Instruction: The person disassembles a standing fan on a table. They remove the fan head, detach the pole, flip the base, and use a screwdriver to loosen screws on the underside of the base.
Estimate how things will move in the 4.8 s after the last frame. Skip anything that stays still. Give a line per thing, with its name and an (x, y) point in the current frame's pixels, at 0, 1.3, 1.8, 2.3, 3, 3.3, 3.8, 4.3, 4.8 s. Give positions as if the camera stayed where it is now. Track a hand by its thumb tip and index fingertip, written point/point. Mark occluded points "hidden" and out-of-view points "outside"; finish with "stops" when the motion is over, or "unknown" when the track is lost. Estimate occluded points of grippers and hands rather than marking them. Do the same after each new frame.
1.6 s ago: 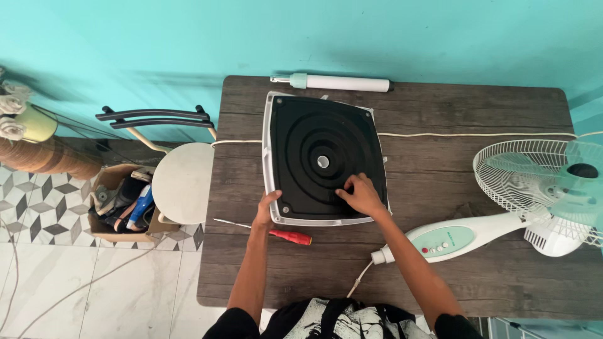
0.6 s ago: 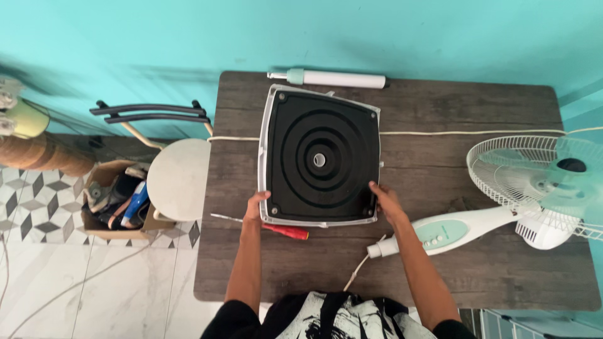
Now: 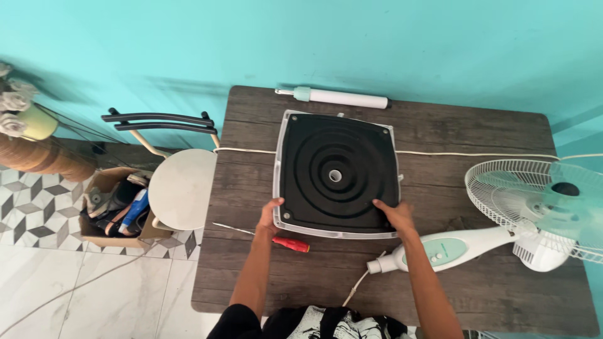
red screwdriver with yellow cap: (277, 240) (277, 240) (280, 241) (289, 250) (311, 246) (321, 229) (330, 218) (330, 220) (324, 214)
left hand: (283, 196)/(291, 197) (269, 218)/(272, 217) (282, 248)/(287, 236) (291, 258)/(294, 246) (309, 250)/(309, 235) (319, 241)/(317, 221) (285, 225)/(285, 204) (288, 217)/(286, 207) (285, 213)/(285, 207)
right hand: (376, 202)/(394, 208) (378, 207)/(405, 202) (389, 221)/(408, 209) (389, 223)/(407, 211) (350, 239)/(358, 215) (317, 241)/(327, 220) (349, 208)/(366, 201) (348, 206)/(365, 202) (338, 201)/(355, 200)

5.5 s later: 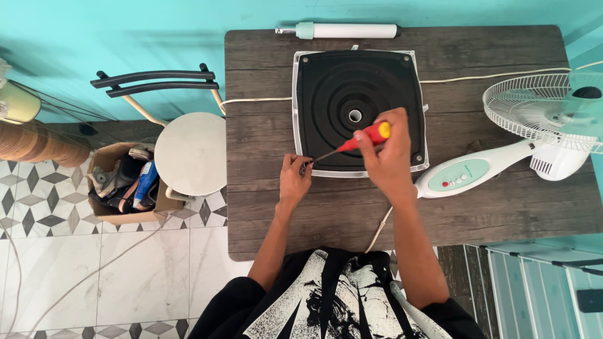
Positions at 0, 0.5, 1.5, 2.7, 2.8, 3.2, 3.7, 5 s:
red screwdriver with yellow cap: (356, 142) (327, 143) (298, 142) (309, 139) (315, 136) (319, 129) (324, 140) (339, 146)
left hand: (310, 164)/(310, 159) (309, 167)/(309, 161) (314, 167)/(313, 165) (311, 168)/(311, 165) (310, 170)/(310, 166) (311, 170)/(311, 165) (311, 178)/(308, 165) (317, 175)/(312, 166)
right hand: (355, 132)/(376, 120) (309, 144)/(322, 131) (437, 192)/(478, 171) (315, 150)/(338, 120) (309, 146)/(329, 118) (314, 138)/(318, 118) (304, 140)/(318, 132) (318, 139)/(329, 144)

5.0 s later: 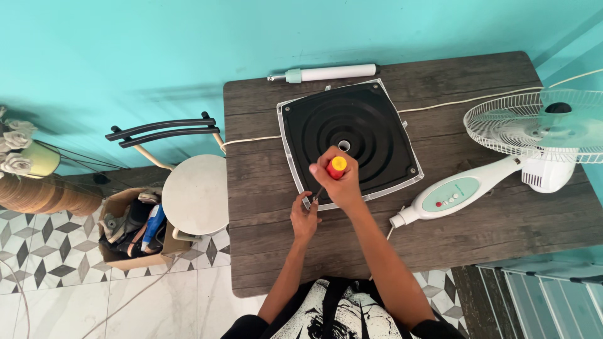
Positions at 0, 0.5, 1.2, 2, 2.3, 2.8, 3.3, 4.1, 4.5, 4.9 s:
red screwdriver with yellow cap: (333, 172) (323, 168) (338, 181) (335, 192) (336, 189) (332, 179) (337, 185) (346, 182) (347, 187) (338, 185)
right hand: (313, 167)/(323, 170) (305, 171)/(324, 157) (322, 183)/(328, 169) (315, 198)/(316, 184) (314, 187)/(329, 169) (324, 187)/(328, 163) (316, 178)/(334, 168) (328, 174)/(343, 160) (329, 183)/(333, 166) (319, 179)/(332, 165)

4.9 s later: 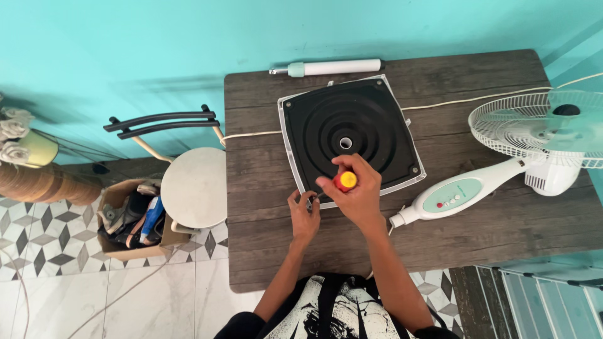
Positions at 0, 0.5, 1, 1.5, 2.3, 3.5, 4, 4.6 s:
square black fan base with white rim: (348, 141) (349, 140) (351, 144) (351, 143) (348, 146) (349, 139) (351, 136) (351, 120)
red screwdriver with yellow cap: (340, 183) (345, 192) (334, 179) (340, 198) (354, 195) (361, 182) (368, 190) (373, 181)
left hand: (317, 199)/(314, 193) (317, 200)/(315, 193) (318, 200)/(314, 192) (314, 202)/(312, 194) (317, 203)/(315, 196) (318, 199)/(318, 190) (317, 199)/(318, 189) (316, 191)/(314, 180)
right hand: (321, 177)/(335, 162) (328, 186)/(334, 179) (326, 185)/(335, 167) (317, 191)/(334, 183) (345, 181)/(353, 172) (361, 175)/(370, 158) (373, 172)/(378, 173) (387, 165)/(392, 166)

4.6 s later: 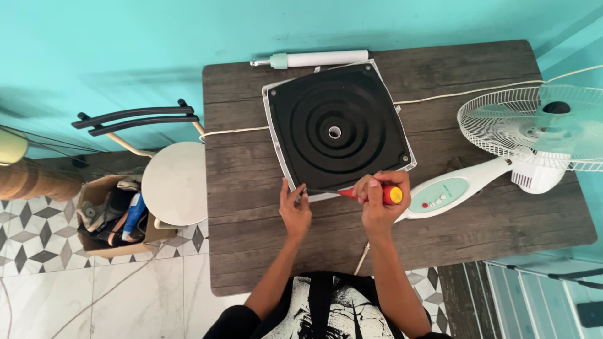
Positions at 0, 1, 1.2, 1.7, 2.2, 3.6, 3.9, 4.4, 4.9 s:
red screwdriver with yellow cap: (359, 193) (345, 189) (341, 186) (340, 191) (334, 180) (342, 197) (339, 196) (315, 199) (307, 199)
small metal screw: hidden hidden hidden hidden hidden (298, 185) (294, 181) (277, 185) hidden
left hand: (305, 195)/(303, 184) (301, 184)/(302, 176) (302, 185)/(302, 176) (304, 183)/(303, 175) (303, 188)/(302, 180) (306, 185)/(303, 180) (296, 184)/(293, 180) (279, 188)/(278, 182) (256, 187)/(256, 181)
right hand: (374, 177)/(379, 179) (353, 176)/(354, 179) (338, 176)/(350, 166) (345, 176)/(342, 162) (338, 173)/(351, 157) (358, 190)/(369, 187) (357, 189)/(370, 182) (332, 189)/(342, 186) (322, 180)/(331, 182)

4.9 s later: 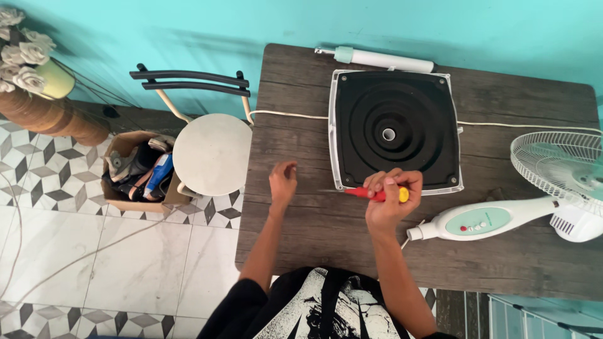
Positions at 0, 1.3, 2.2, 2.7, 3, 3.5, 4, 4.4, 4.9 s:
red screwdriver with yellow cap: (367, 193) (354, 190) (423, 209) (455, 218) (464, 221) (471, 222) (481, 224) (478, 225) (469, 221)
left hand: (293, 168)/(295, 163) (281, 164)/(283, 157) (337, 190)/(336, 188) (329, 176)/(328, 177) (307, 153)/(304, 153) (362, 193)/(355, 190) (370, 196)/(361, 191) (376, 202)/(358, 190) (377, 198)/(369, 194)
right hand: (388, 177)/(396, 182) (370, 173)/(378, 176) (455, 198)/(463, 205) (497, 215)/(505, 223) (508, 218)/(517, 226) (515, 221)/(525, 231) (497, 232)/(534, 235) (492, 228)/(533, 233) (484, 224)/(522, 229)

